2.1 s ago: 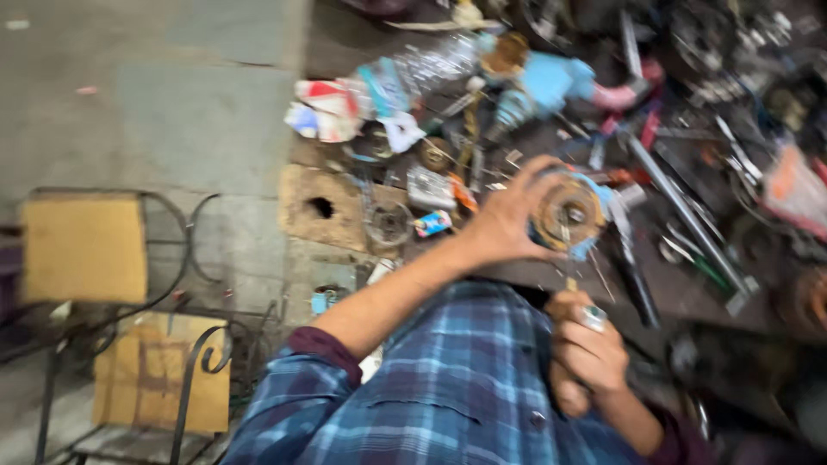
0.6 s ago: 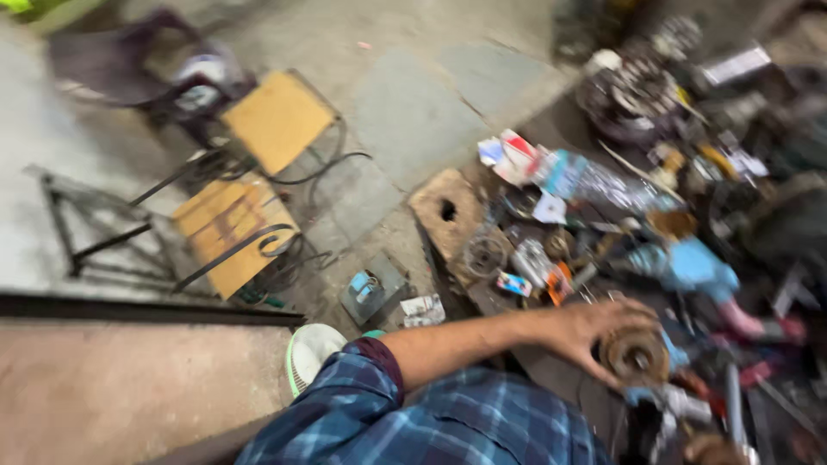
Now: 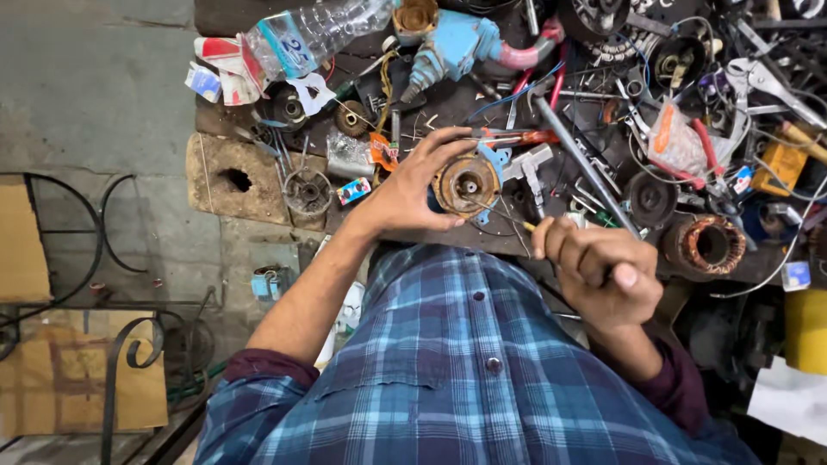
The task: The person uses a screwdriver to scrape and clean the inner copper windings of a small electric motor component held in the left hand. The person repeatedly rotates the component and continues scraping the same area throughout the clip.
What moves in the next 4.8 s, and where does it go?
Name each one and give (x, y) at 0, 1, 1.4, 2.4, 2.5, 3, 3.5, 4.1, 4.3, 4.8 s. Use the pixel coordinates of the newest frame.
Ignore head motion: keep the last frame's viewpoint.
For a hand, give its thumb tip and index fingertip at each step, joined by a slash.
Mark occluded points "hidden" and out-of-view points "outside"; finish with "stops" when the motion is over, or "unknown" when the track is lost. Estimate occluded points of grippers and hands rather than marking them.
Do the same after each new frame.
rusty blue motor housing: (468, 186) (492, 178) (491, 178) (491, 171) (492, 168) (488, 178) (491, 177) (492, 170) stops
black-handled screwdriver with yellow collar: (532, 229) (550, 224) (569, 208) (509, 237) (515, 232) (553, 211) (542, 237) (518, 236) (514, 235) (568, 224)
left hand: (459, 225)/(475, 144) (488, 222)/(492, 134) (483, 225)/(497, 135) (494, 216)/(487, 128) (494, 215)/(485, 128) (483, 223)/(488, 136) (482, 223)/(493, 137) (493, 212)/(486, 127) (508, 208)/(482, 127) (497, 211)/(483, 127)
right hand: (622, 272)/(599, 282) (650, 266)/(605, 280) (697, 218)/(642, 250) (524, 321)/(514, 303) (536, 316)/(523, 304) (648, 241)/(615, 264) (557, 275)/(553, 276) (516, 277)/(520, 279) (507, 275)/(514, 276) (602, 258)/(588, 265)

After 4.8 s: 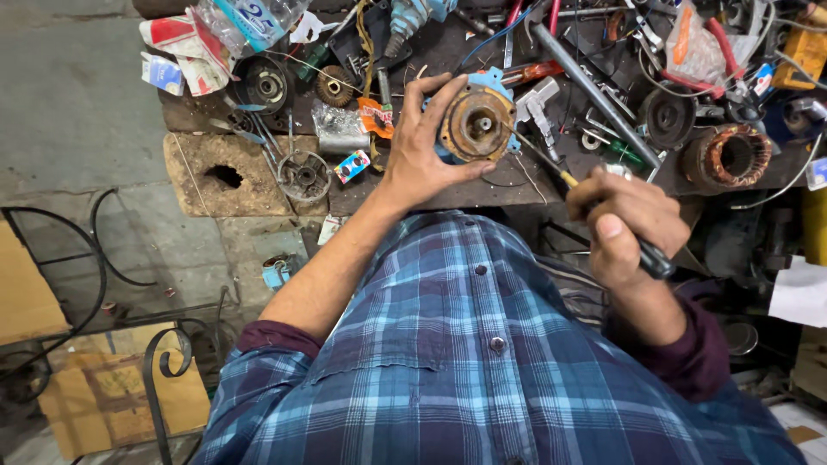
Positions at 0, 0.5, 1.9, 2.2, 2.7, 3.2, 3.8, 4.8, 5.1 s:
rusty blue motor housing: (479, 124) (482, 131) (481, 134) (480, 137) (480, 135) (480, 131) (475, 139) (470, 138) (474, 127)
black-handled screwdriver with yellow collar: (570, 181) (559, 150) (516, 210) (525, 216) (516, 205) (500, 208) (543, 191) (514, 205) (496, 204)
left hand: (492, 171)/(463, 78) (488, 183)/(472, 83) (472, 185)/(478, 83) (472, 185)/(480, 86) (472, 184)/(481, 84) (486, 178)/(466, 80) (482, 184)/(456, 82) (473, 179)/(477, 90) (477, 171)/(471, 79)
right hand: (612, 218)/(597, 222) (610, 135)/(579, 167) (512, 260)/(525, 252) (524, 263)/(542, 259) (517, 246)/(533, 246) (487, 254)/(510, 251) (580, 224)/(581, 227) (517, 257)/(533, 254) (488, 255)/(505, 250)

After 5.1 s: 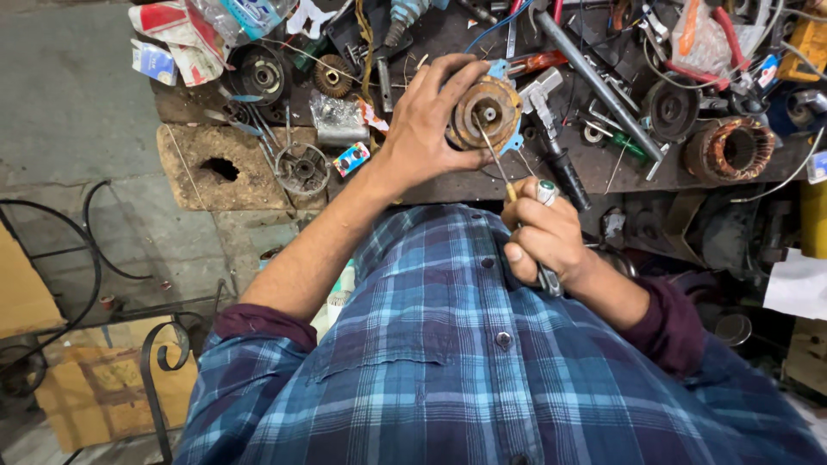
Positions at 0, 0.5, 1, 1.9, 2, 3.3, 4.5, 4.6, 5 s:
rusty blue motor housing: (486, 114) (487, 101) (483, 101) (482, 98) (482, 99) (482, 114) (490, 140) (493, 134) (460, 130)
black-handled screwdriver with yellow collar: (510, 192) (510, 189) (608, 142) (586, 183) (566, 176) (576, 143) (573, 135) (573, 134) (553, 165)
left hand: (487, 160)/(485, 62) (514, 140)/(463, 53) (506, 148)/(464, 52) (505, 147)/(461, 50) (506, 148)/(462, 50) (502, 164)/(470, 64) (481, 181)/(475, 91) (491, 183)/(468, 91) (453, 180)/(439, 89)
right hand: (501, 245)/(517, 241) (491, 242)/(509, 234) (637, 188)/(609, 191) (641, 228)/(606, 233) (610, 211)/(592, 221) (633, 181)/(602, 185) unknown

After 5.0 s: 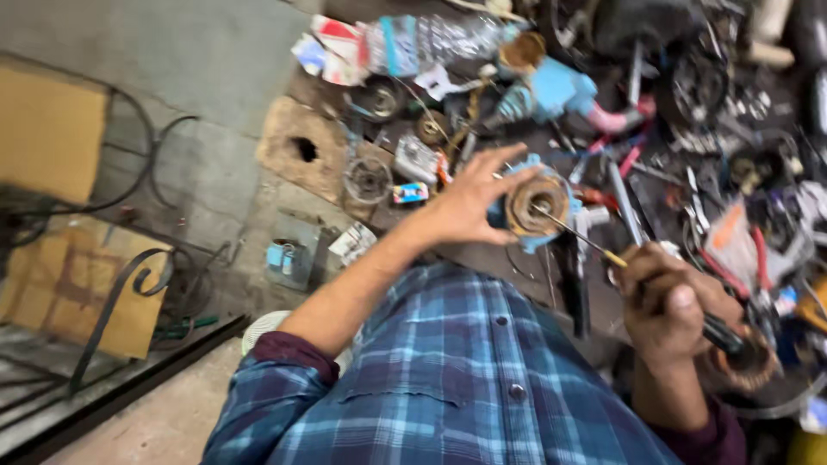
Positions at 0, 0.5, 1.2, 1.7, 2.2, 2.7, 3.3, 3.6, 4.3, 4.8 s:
rusty blue motor housing: (538, 207) (536, 198) (543, 199) (550, 197) (552, 196) (545, 194) (569, 197) (568, 210) stops
black-handled screwdriver with yellow collar: (616, 260) (587, 246) (546, 263) (555, 259) (603, 242) (566, 246) (556, 246) (613, 255) (637, 241) (596, 262)
left hand: (512, 244)/(537, 169) (524, 245)/(546, 157) (532, 235)/(551, 164) (553, 235)/(531, 160) (532, 239)/(546, 157) (526, 229)/(567, 162) (568, 236)/(569, 155) (551, 244)/(578, 169) (541, 237)/(586, 172) (539, 239)/(591, 174)
right hand: (686, 301)/(652, 304) (614, 287)/(605, 289) (518, 306)/(547, 312) (526, 292)/(547, 299) (632, 272)/(626, 283) (560, 281)/(574, 296) (531, 267)/(537, 282) (653, 285)/(619, 292) (692, 251)/(679, 287) (599, 293)/(605, 310)

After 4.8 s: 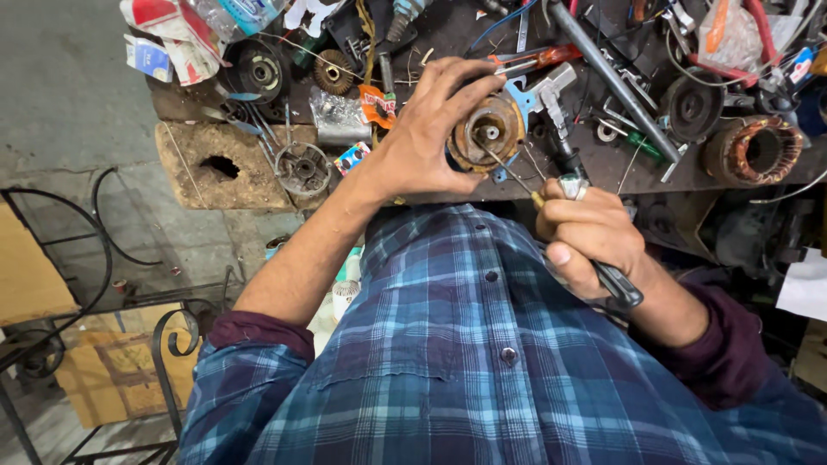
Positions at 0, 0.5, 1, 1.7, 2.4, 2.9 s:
rusty blue motor housing: (488, 130) (498, 125) (497, 129) (497, 130) (498, 125) (503, 122)
black-handled screwdriver with yellow collar: (538, 199) (526, 207) (552, 199) (570, 188) (519, 213) (563, 230)
left hand: (477, 175)/(501, 77) (488, 172)/(503, 69) (485, 174)/(509, 76) (486, 176)/(508, 79) (484, 174)/(512, 72) (505, 178)/(496, 65)
right hand: (548, 244)/(566, 248) (521, 255)/(534, 255) (570, 242)/(578, 247) (620, 223)/(600, 215) (508, 265)/(528, 260) (563, 290)/(564, 278)

